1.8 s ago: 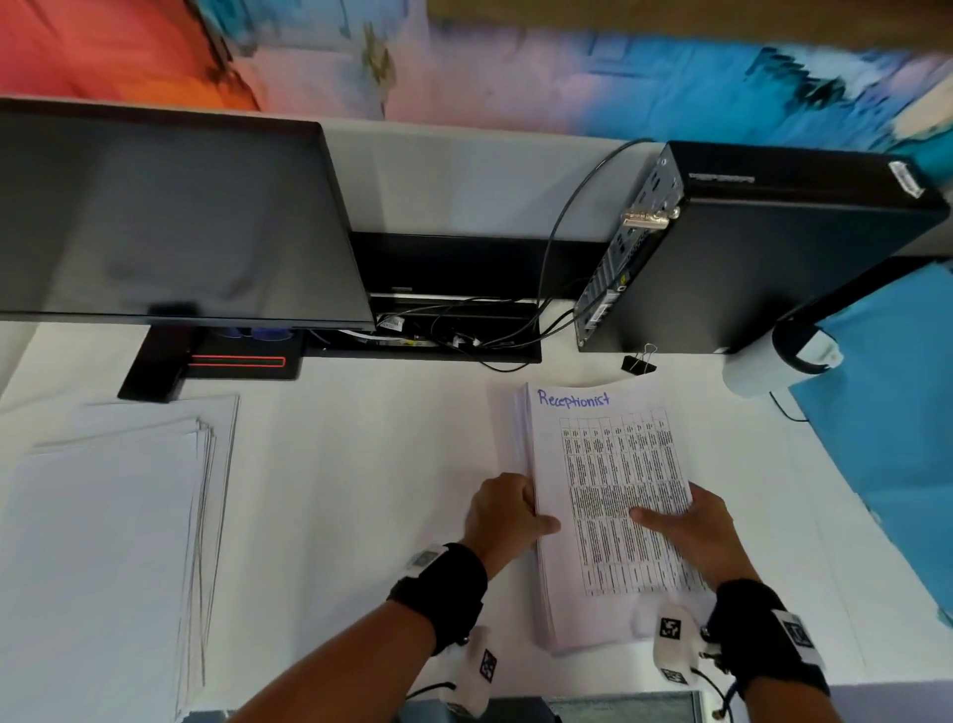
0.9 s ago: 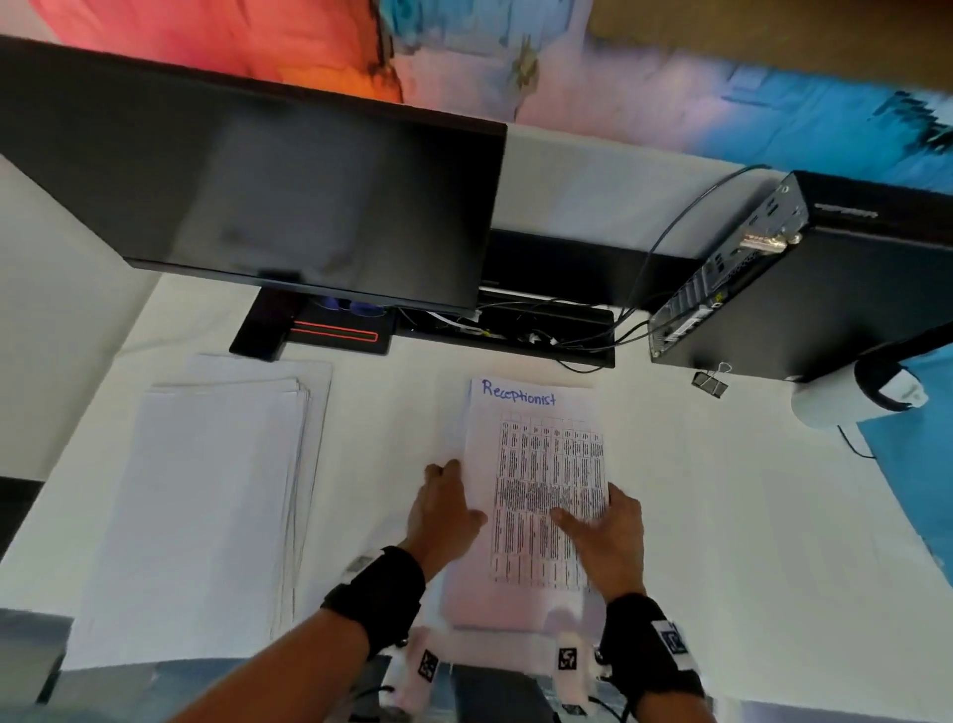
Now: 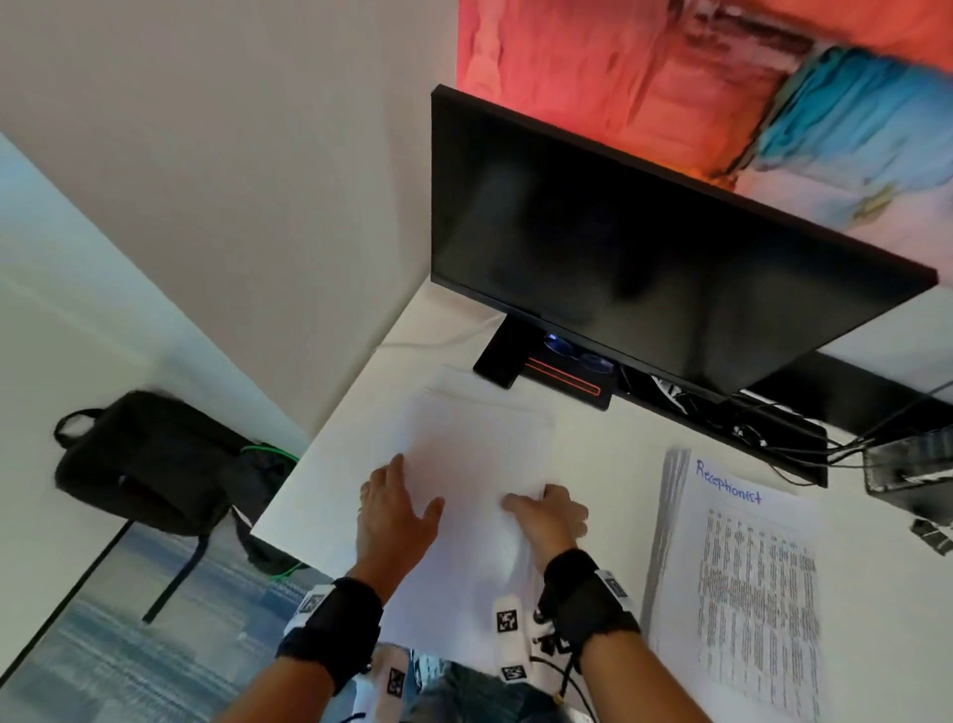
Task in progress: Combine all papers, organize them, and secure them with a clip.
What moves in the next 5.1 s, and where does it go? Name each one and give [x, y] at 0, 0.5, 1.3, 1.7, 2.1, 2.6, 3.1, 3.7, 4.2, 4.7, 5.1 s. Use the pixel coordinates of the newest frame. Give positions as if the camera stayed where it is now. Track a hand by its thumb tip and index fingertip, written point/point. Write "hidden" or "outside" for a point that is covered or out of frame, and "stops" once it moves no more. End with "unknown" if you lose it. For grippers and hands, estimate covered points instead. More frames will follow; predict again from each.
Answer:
stack of plain white papers: [465, 514] [468, 509] [656, 430] [588, 475] [592, 476] [589, 478] [620, 450] [601, 468] [590, 499] stops
left hand: [441, 502]/[399, 460] [424, 501]/[398, 465] [542, 472]/[548, 447] [539, 461]/[533, 417] [534, 432]/[497, 348] [540, 458]/[501, 352] [549, 432]/[546, 381] [566, 413]/[547, 393] [510, 396]/[514, 382] [504, 400]/[506, 384] [488, 411]/[493, 390]
right hand: [496, 495]/[532, 496] [498, 505]/[506, 493] [646, 484]/[670, 455] [612, 491]/[640, 458] [665, 491]/[682, 463] [622, 508]/[640, 478] [649, 473]/[676, 442] [590, 513]/[620, 481] [591, 528]/[611, 571] [588, 539]/[603, 551] [593, 528]/[595, 521]

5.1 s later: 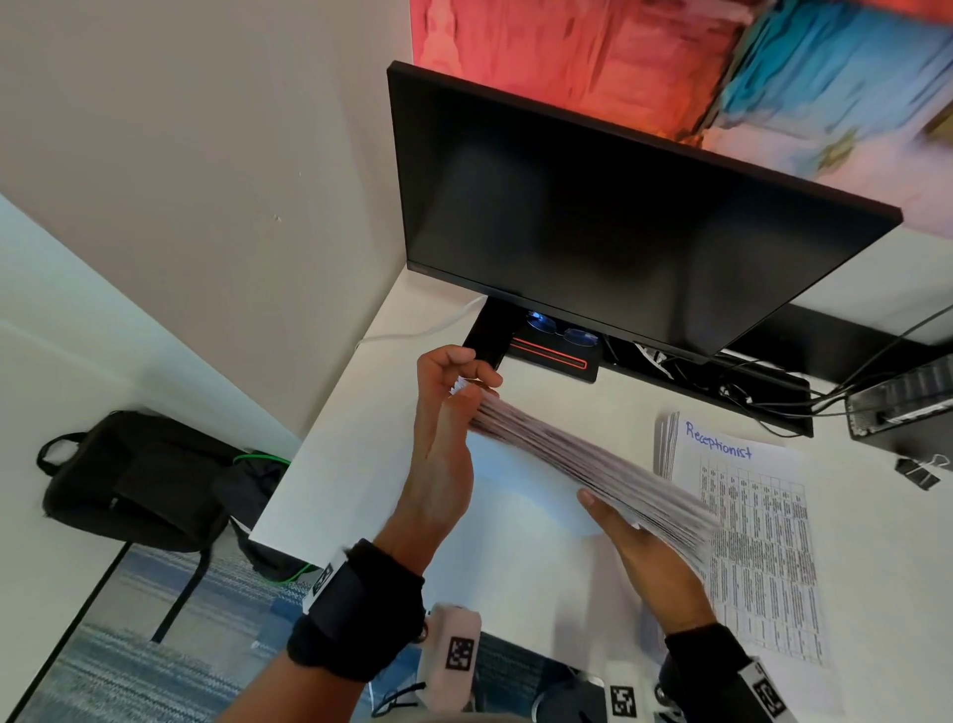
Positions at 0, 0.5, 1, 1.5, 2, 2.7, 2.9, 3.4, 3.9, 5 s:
stack of plain white papers: [584, 470] [614, 434] [609, 456] [596, 452] [606, 460] [608, 436] [647, 468] [780, 585] [766, 560] [738, 548]
left hand: [474, 387]/[479, 367] [551, 408]/[523, 368] [542, 450]/[543, 420] [535, 479]/[529, 445] [527, 475]/[533, 441] [544, 463]/[537, 444] [594, 479]/[576, 457] [706, 576]/[713, 554] [700, 546]/[693, 536] [727, 521]/[683, 524]
right hand: [589, 495]/[591, 488] [611, 455]/[643, 425] [603, 483]/[624, 459] [566, 519]/[577, 503] [579, 508]/[609, 482] [595, 484]/[629, 457] [657, 498]/[679, 470] [802, 592]/[803, 573] [782, 555]/[783, 536] [748, 550]/[787, 540]

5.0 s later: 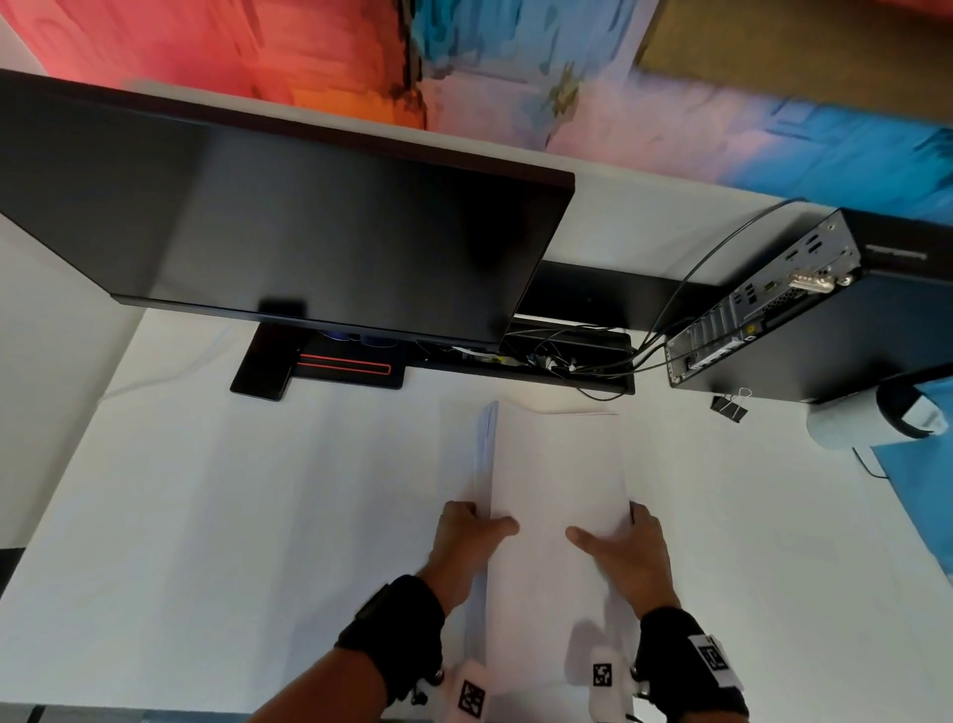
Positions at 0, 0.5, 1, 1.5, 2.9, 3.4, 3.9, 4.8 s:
stack of plain white papers: [554, 540] [559, 545] [568, 551] [596, 468] [574, 493] [576, 486] [567, 492] [574, 497]
left hand: [525, 525]/[500, 527] [545, 531]/[491, 504] [531, 542]/[526, 506] [513, 478]/[528, 427] [499, 476]/[509, 408] [518, 473]/[524, 414] [511, 481]/[517, 425] [505, 499]/[513, 450]
right hand: [566, 537]/[610, 511] [565, 537]/[608, 511] [596, 541]/[617, 498] [594, 501]/[611, 473] [624, 559]/[662, 431] [602, 506]/[627, 466] [593, 517]/[615, 478] [572, 523]/[586, 499]

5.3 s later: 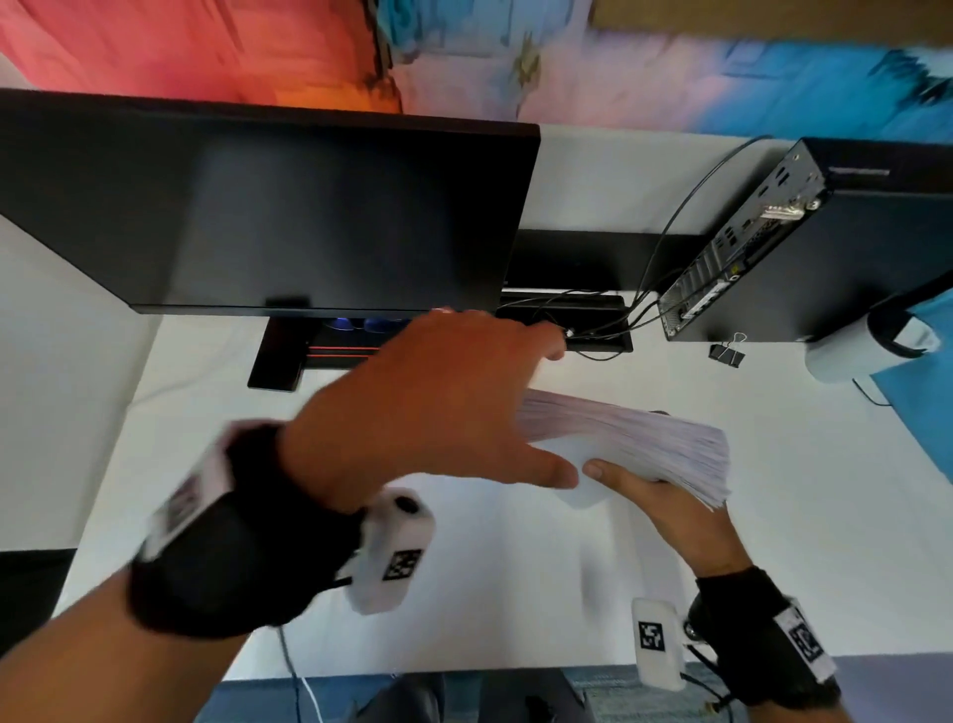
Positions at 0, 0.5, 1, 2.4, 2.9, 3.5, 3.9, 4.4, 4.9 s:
stack of plain white papers: [596, 440] [596, 435] [567, 501] [584, 448] [610, 433] [589, 411] [596, 392] [597, 399] [592, 420]
left hand: [581, 472]/[570, 359] [547, 402]/[559, 383] [542, 441]/[550, 427] [500, 427]/[506, 391] [577, 412]/[575, 357] [532, 406]/[509, 351] [546, 393]/[539, 364] [541, 408]/[529, 378] [536, 426]/[517, 371]
right hand: [600, 471]/[608, 430] [585, 455]/[594, 427] [598, 494]/[597, 471] [681, 546]/[694, 479] [642, 460]/[657, 438] [652, 437]/[707, 418] [621, 411]/[641, 393] [617, 426]/[660, 402] [594, 472]/[640, 309]

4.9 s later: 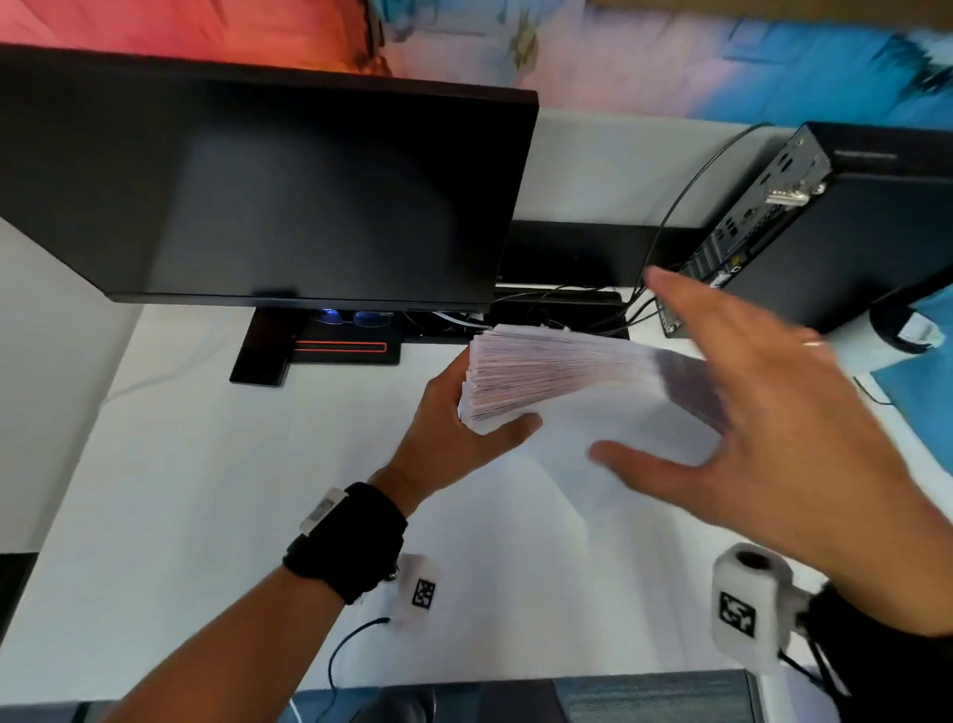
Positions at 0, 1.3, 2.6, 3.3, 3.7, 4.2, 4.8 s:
stack of plain white papers: [593, 410] [567, 410] [554, 374] [563, 401] [569, 406] [553, 497] [548, 494]
left hand: [533, 416]/[513, 360] [499, 424]/[503, 426] [513, 387]/[490, 335] [505, 394]/[510, 334] [516, 393]/[518, 335] [523, 392]/[510, 383] [523, 402]/[508, 398]
right hand: [599, 457]/[647, 280] [598, 421]/[600, 375] [574, 403]/[599, 373] [636, 433]/[646, 378] [662, 404]/[646, 383] [591, 369]/[631, 401] [579, 380]/[575, 388]

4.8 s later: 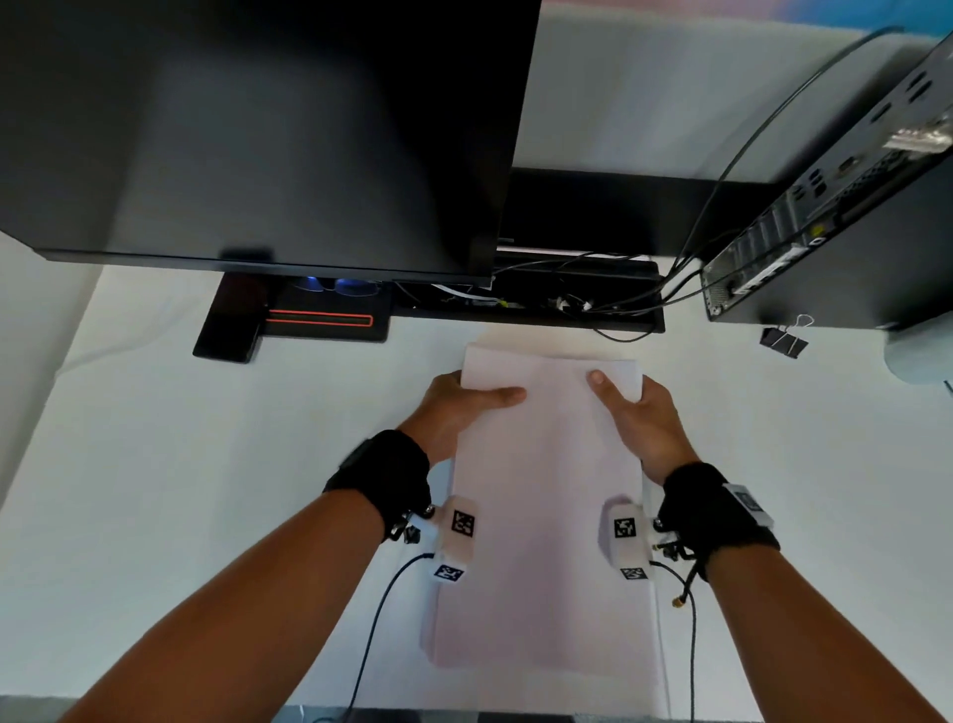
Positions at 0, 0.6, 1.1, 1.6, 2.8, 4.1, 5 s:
black binder clip: [783, 341] [783, 341] [783, 341] [784, 335] [635, 352] [544, 359] [547, 359]
left hand: [525, 398]/[510, 389] [512, 395]/[505, 370] [522, 379]/[515, 375] stops
right hand: [596, 373]/[592, 381] [587, 378]/[595, 372] [598, 370]/[598, 377] [786, 332]/[815, 330] [627, 328]/[650, 346] [548, 361]/[538, 337] [559, 360]/[552, 335]

